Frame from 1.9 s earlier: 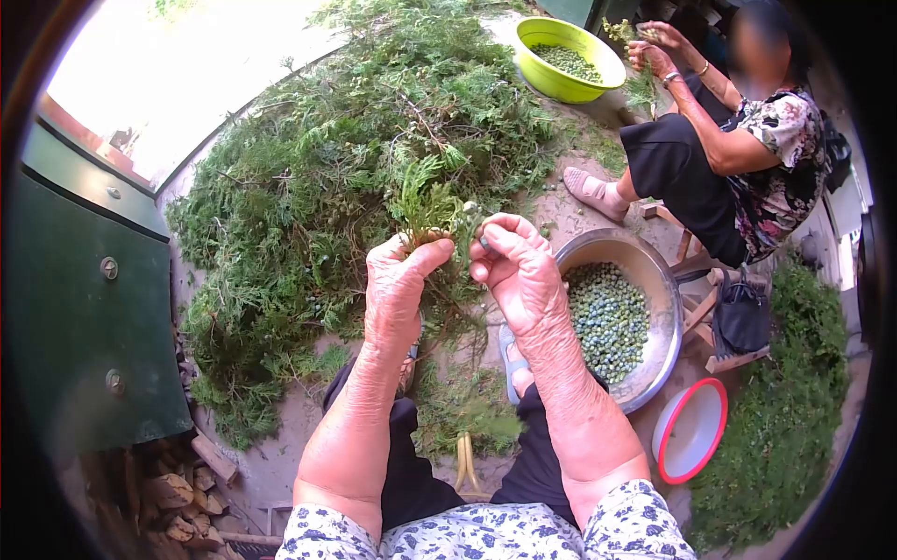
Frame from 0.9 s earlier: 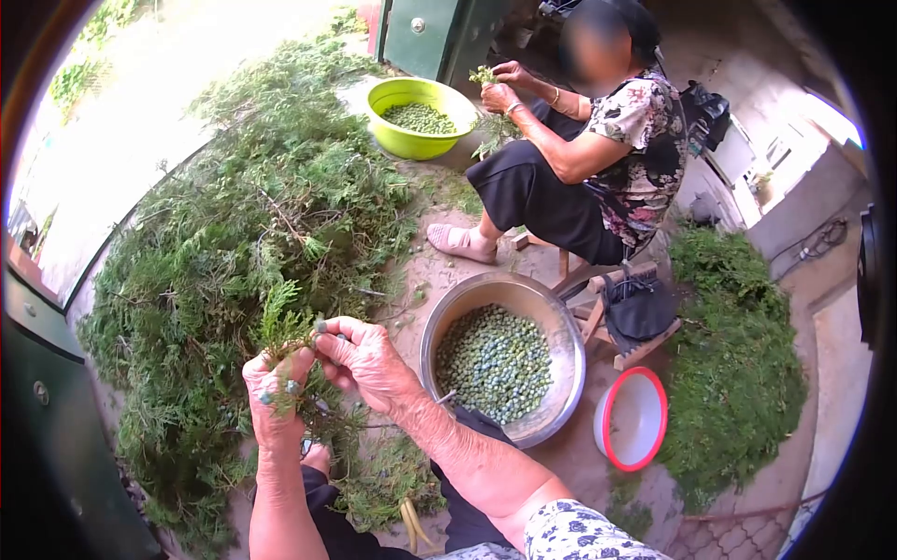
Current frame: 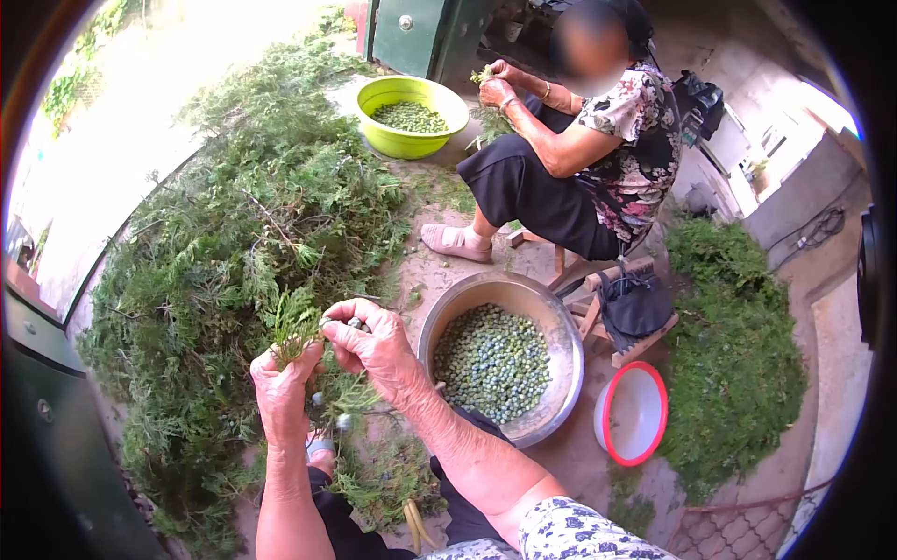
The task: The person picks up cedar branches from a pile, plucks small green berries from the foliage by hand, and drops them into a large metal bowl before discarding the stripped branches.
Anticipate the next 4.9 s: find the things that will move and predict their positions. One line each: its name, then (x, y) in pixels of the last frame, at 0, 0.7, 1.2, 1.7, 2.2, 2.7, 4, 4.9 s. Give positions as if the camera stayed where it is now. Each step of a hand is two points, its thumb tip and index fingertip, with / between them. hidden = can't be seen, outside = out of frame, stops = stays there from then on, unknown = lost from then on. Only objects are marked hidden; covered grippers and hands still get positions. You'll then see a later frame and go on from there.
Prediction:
cedar branch with long woody stem: (303, 358) (317, 349) (309, 344) (291, 322) (283, 325) (297, 323) (280, 324) (300, 320)
left hand: (317, 346)/(317, 346) (337, 338)/(335, 329) (329, 338)/(326, 336) (301, 305)/(300, 308) (282, 305)/(284, 308) (315, 315)/(316, 310) (287, 304)/(283, 302) (321, 330)/(308, 298)
right hand: (328, 325)/(326, 316) (348, 328)/(343, 318) (333, 330)/(329, 324) (367, 289)/(359, 283) (321, 328)/(317, 310) (336, 309)/(332, 299) (309, 332)/(312, 318) (331, 309)/(329, 316)

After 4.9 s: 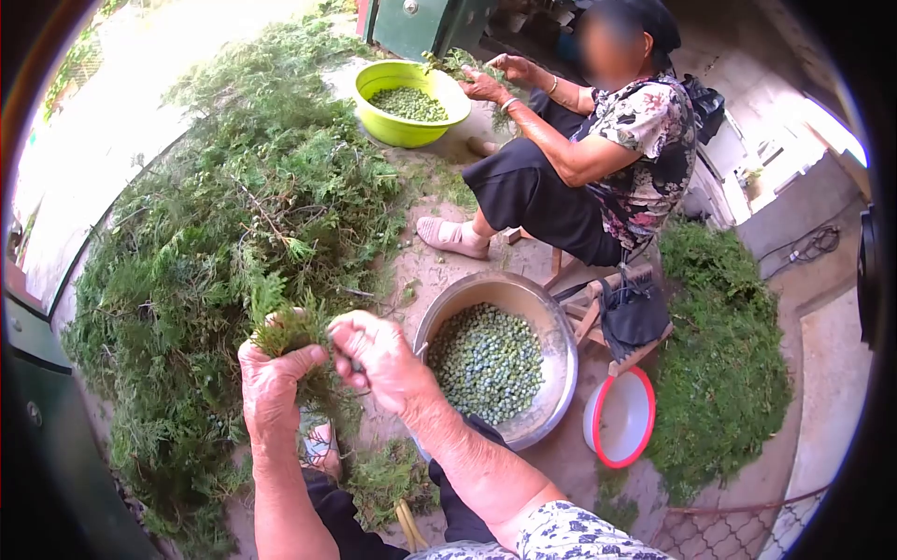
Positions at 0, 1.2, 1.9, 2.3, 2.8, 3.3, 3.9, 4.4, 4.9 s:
cedar branch with long woody stem: (300, 343) (226, 417) (230, 281) (281, 289) (322, 294) (332, 302) (216, 398) hidden hidden
cedar branch with blue-green berry clusters: hidden hidden hidden hidden hidden hidden hidden (193, 445) (241, 390)
left hand: (323, 354)/(308, 317) (123, 397)/(133, 383) (116, 394)/(131, 369) (134, 403)/(147, 391) (130, 422)/(137, 409) (137, 422)/(143, 411) (129, 450)/(133, 438) (122, 452)/(125, 443) (125, 465)/(127, 455)
right hand: (335, 330)/(331, 336) (387, 316)/(374, 315) (414, 295)/(404, 296) (400, 297)/(395, 294) (396, 300)/(388, 299) (407, 308)/(399, 307) (261, 234)/(249, 237) (267, 331)/(267, 325) (298, 416)/(303, 408)

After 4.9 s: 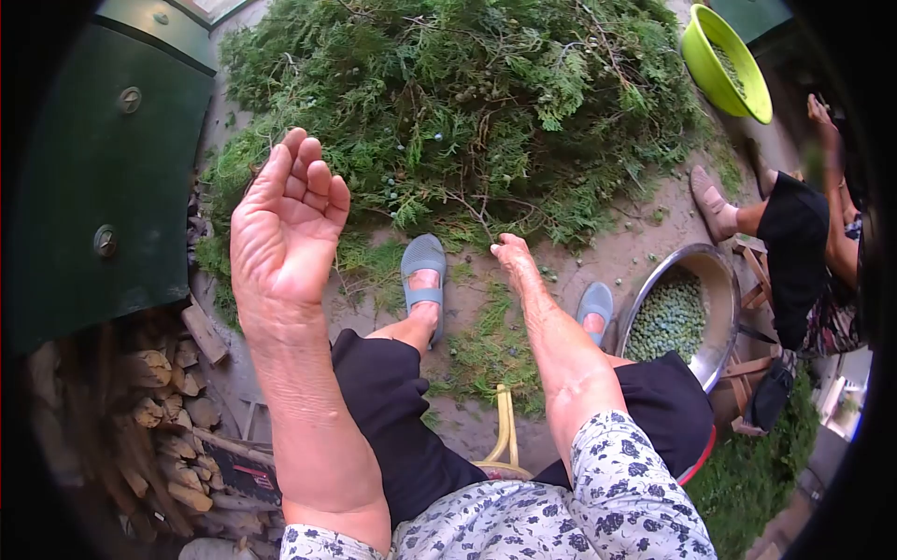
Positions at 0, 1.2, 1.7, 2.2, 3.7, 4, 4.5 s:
cedar branch with blue-green berry clusters: (455, 175) (509, 346) (515, 435) (523, 495) (523, 491) (536, 500) (537, 500)
left hand: (276, 152)/(294, 139) (447, 313)/(452, 289) (509, 419)/(507, 402) (538, 490)/(526, 491) (550, 502)/(533, 488) (561, 511)/(546, 502) (553, 530)/(541, 529)
right hand: (492, 241)/(498, 236) (540, 451)/(519, 448) (550, 500)/(539, 498) (589, 511)/(599, 501) (590, 508)/(598, 487) (606, 517)/(613, 492) (638, 509)/(632, 504)

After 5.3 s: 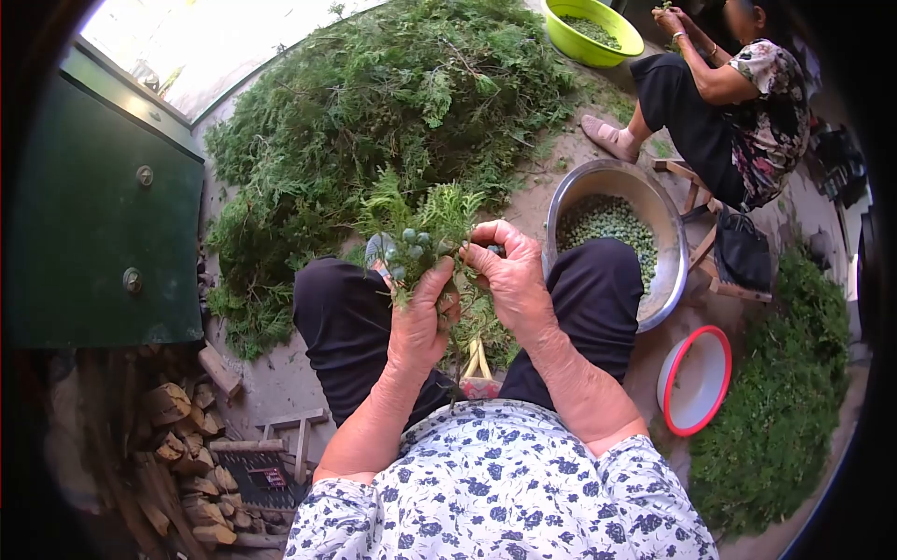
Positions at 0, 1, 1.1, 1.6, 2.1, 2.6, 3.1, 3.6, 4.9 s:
cedar branch with blue-green berry clusters: (426, 252) (429, 253) (428, 253) (429, 254) (428, 254) (437, 253) (484, 258) (495, 275) (492, 274)
left hand: (442, 260)/(446, 267) (452, 257)/(448, 258) (461, 264)/(455, 268) (435, 259)/(428, 257) (436, 256)/(434, 252) (440, 260)/(438, 268) (492, 272)/(485, 262) (505, 287)/(505, 264) (504, 291)/(510, 267)
right hand: (462, 250)/(464, 243) (457, 253)/(457, 231) (462, 256)/(459, 245) (461, 246)/(457, 228) (464, 254)/(466, 241) (636, 214)/(638, 200) (589, 236)/(575, 230) (532, 246)/(517, 231) (517, 275)/(505, 274)

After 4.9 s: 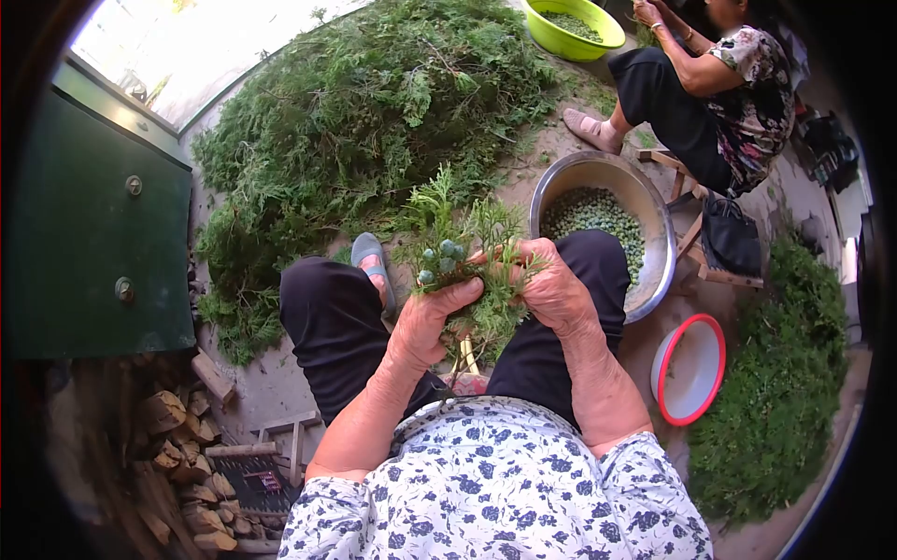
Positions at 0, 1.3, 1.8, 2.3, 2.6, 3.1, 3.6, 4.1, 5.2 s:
cedar branch with blue-green berry clusters: (465, 266) (448, 257) (438, 260) (438, 249) (440, 248) (432, 215) (404, 108) (414, 82) (413, 66)
left hand: (477, 282)/(485, 259) (456, 261)/(457, 264) (418, 256)/(438, 271) (464, 257)/(460, 258) (466, 260)/(471, 259) (428, 216)/(431, 205) (401, 105)/(409, 108) (419, 82)/(420, 84) (413, 64)/(413, 68)
right hand: (490, 266)/(479, 265) (495, 247)/(494, 235) (659, 224)/(662, 209) (470, 240)/(460, 222) (462, 247)/(452, 220) (459, 214)/(462, 204) (424, 84)/(423, 75) (440, 69)/(440, 69) (444, 46)/(436, 45)

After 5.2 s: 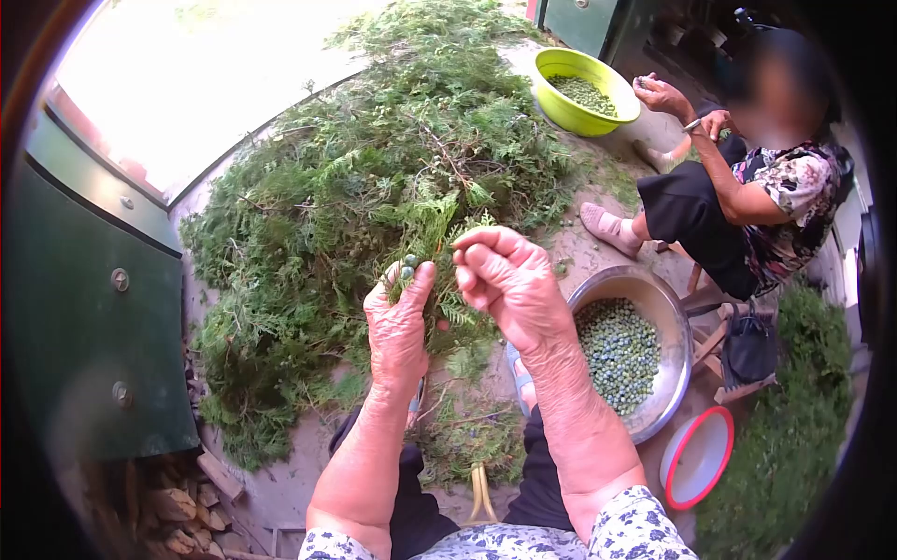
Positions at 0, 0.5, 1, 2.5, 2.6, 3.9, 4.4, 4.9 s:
cedar branch with blue-green berry clusters: (428, 266) (444, 254) (460, 254) (467, 269) (469, 267) (448, 271) (463, 268) (426, 270)
left hand: (427, 265)/(427, 267) (452, 269)/(448, 265) (459, 267)/(454, 267) (457, 272)/(465, 270) (458, 272)/(464, 271) (448, 269)/(450, 266) (455, 276)/(455, 271) (387, 256)/(395, 250)
right hand: (474, 251)/(462, 245) (465, 259)/(463, 249) (469, 256)/(466, 258) (498, 253)/(497, 240) (482, 265)/(482, 246) (458, 270)/(453, 263) (472, 256)/(464, 261) (645, 273)/(643, 266)

